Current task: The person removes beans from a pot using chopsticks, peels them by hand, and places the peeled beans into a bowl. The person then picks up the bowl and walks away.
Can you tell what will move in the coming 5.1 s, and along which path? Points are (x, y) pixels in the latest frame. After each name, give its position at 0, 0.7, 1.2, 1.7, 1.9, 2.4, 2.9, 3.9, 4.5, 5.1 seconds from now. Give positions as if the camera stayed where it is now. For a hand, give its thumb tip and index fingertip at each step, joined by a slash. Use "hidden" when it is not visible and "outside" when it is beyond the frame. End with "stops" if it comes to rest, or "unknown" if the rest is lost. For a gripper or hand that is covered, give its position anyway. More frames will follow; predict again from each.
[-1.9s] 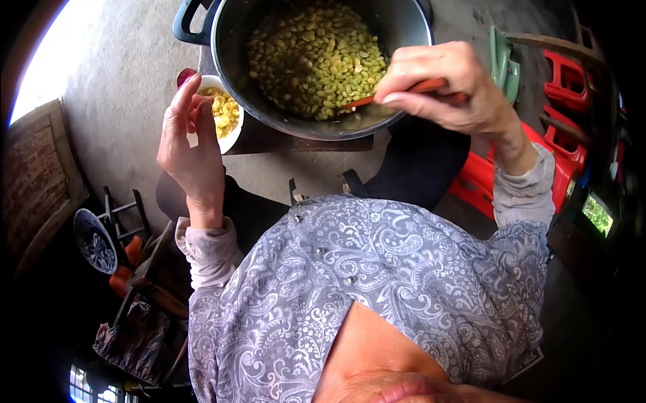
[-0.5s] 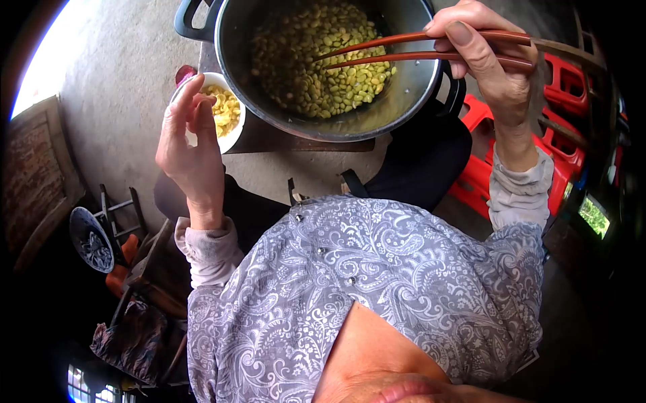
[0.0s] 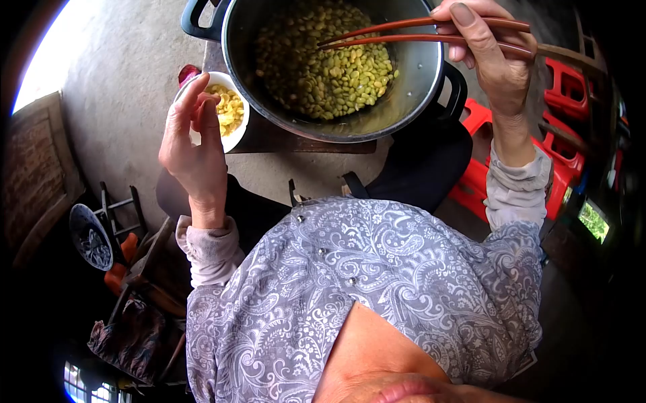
pair of reddish-brown chopsticks: (422, 30) (435, 23) (423, 15) (378, 14) outside outside outside (421, 11) (417, 15) (417, 20)
left hand: (207, 102)/(201, 78) (249, 94)/(249, 65) (224, 115)/(216, 105) (221, 111)/(217, 89) (228, 107)/(225, 89) (227, 106)/(226, 88) (226, 105)/(224, 90) (273, 89)/(281, 50) (214, 105)/(213, 94) (217, 109)/(213, 102)
right hand: (458, 4)/(445, 15) (524, 15)/(506, 19) outside/(477, 1) outside outside outside outside (501, 5)/(481, 2) outside/(489, 3) outside

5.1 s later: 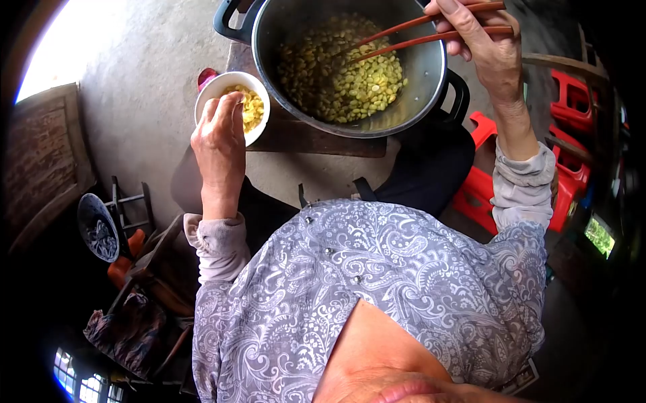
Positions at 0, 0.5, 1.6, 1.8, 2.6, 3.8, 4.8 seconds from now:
pair of reddish-brown chopsticks: (422, 31) (433, 45) (431, 51) (440, 43) (460, 71) (433, 50) (411, 7)
left hand: (242, 105)/(238, 98) (242, 100)/(243, 83) (217, 101)/(219, 87) (215, 99)/(216, 85) (247, 104)/(243, 87) (238, 99)/(238, 81) (237, 96)/(238, 82)
right hand: outside/(436, 9) (457, 10)/(448, 26) (461, 19)/(452, 34) (479, 14)/(466, 27) (508, 39)/(490, 49) (433, 34)/(427, 31) outside

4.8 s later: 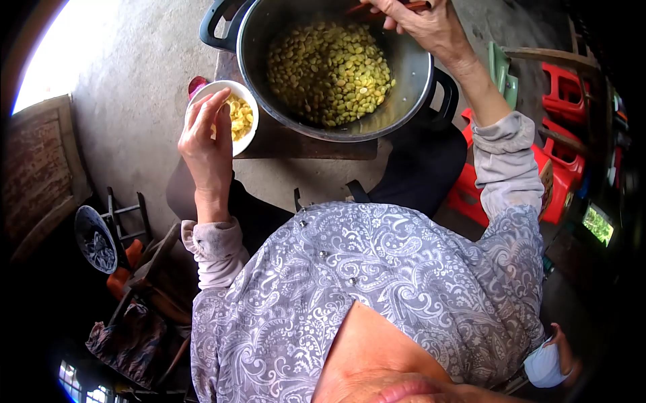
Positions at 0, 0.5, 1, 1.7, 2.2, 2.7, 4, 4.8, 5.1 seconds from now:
pair of reddish-brown chopsticks: (394, 7) (420, 8) (424, 29) (417, 31) (354, 5) (381, 7) (389, 3) (406, 14) (384, 8)
right hand: outside outside outside/(433, 8) (434, 1)/(425, 10) outside outside outside outside outside

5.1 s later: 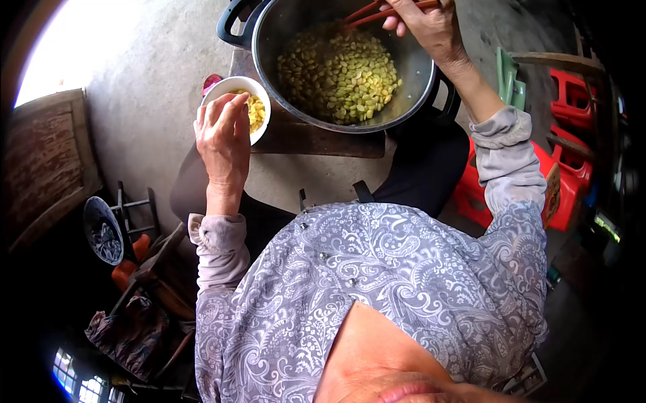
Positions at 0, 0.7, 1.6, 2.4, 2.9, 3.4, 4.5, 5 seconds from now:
pair of reddish-brown chopsticks: (387, 9) (446, 51) (401, 19) (397, 75) (433, 37) (400, 70) (377, 82) (359, 60)
left hand: (244, 106)/(245, 94) (338, 95)/(370, 70) (240, 122)/(242, 108) (252, 112)/(253, 97) stops
right hand: outside (499, 45)/(482, 48) outside/(410, 1) (395, 61)/(392, 65) (428, 16)/(428, 22) (391, 65)/(390, 66) (366, 80)/(362, 78) (347, 49)/(341, 54)

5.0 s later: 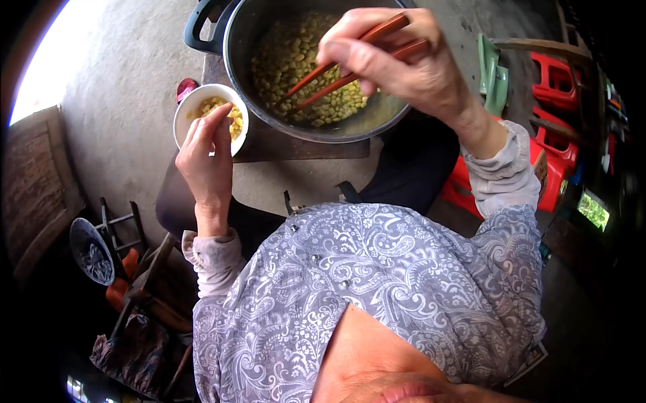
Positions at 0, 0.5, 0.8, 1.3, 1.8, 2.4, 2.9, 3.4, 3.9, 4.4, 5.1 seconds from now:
pair of reddish-brown chopsticks: (348, 66) (412, 18) (414, 14) (423, 16) (420, 61) (389, 65) (383, 46) outside (418, 2) (386, 31) (426, 52)
left hand: (225, 119)/(227, 104) (220, 121)/(221, 107) (211, 121)/(214, 106) (212, 122)/(216, 107) (222, 121)/(224, 107) (227, 122)/(231, 107) (219, 123)/(221, 110) (223, 120)/(227, 108) (221, 123)/(225, 109) (223, 122)/(227, 108) (302, 92)/(309, 73)
right hand: (334, 55)/(327, 60) outside outside outside (426, 36)/(420, 44) (386, 59)/(378, 55) (385, 29)/(376, 30) outside outside outside/(381, 16) (493, 31)/(462, 31)

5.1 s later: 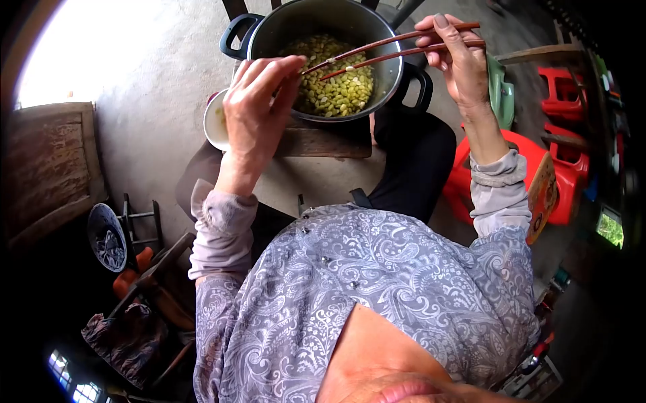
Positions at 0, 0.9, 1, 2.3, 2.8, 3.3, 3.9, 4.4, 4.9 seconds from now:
pair of reddish-brown chopsticks: (396, 46) (397, 47) (379, 61) (389, 28) (343, 51) (370, 45) (404, 45) (446, 183) (423, 119)
small clump of yellow beans: hidden hidden hidden hidden hidden (290, 72) (311, 51) (367, 243) (353, 156)
left hand: (299, 75)/(302, 60) (235, 113)/(234, 102) (236, 109)/(235, 98) (238, 107)/(238, 95) (228, 122)/(229, 107) (224, 141)/(237, 125) (239, 132)/(240, 102) (225, 166)/(240, 147) (215, 216)/(230, 189)
right hand: (442, 18)/(422, 26) (416, 22)/(407, 33) (390, 39)/(380, 49) outside/(398, 5) (349, 23)/(343, 38) (410, 20)/(398, 25) (465, 35)/(449, 36) (559, 69)/(545, 90) (514, 46)/(499, 58)

